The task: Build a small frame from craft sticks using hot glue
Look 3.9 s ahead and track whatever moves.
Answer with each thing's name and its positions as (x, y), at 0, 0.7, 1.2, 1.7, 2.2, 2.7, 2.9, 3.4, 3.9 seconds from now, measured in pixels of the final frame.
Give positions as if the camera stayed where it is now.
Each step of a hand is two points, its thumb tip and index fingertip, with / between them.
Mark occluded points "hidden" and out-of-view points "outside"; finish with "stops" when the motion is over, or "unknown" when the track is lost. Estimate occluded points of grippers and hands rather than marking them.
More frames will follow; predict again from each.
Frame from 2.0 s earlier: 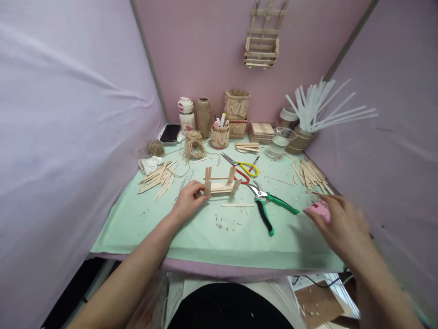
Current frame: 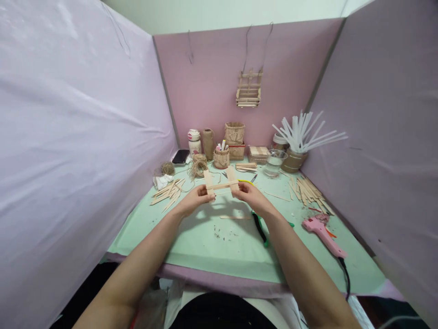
craft stick frame: (221, 186) (224, 189) (223, 189) (222, 189) (222, 197) (221, 198) (221, 198) (221, 198) (217, 201)
left hand: (217, 196)/(216, 189) (218, 195)/(219, 190) (214, 188)/(215, 188) (213, 187)/(211, 184) (214, 204)/(213, 189) (215, 203)/(214, 189) (215, 203)/(214, 188) (213, 199)/(209, 187) (205, 199)/(204, 191)
right hand: (231, 191)/(231, 187) (234, 184)/(231, 192) (231, 187)/(230, 192) (231, 189)/(229, 189) (231, 204)/(226, 192) (232, 202)/(225, 193) (231, 201)/(225, 193) (230, 205)/(227, 191) (229, 205)/(227, 196)

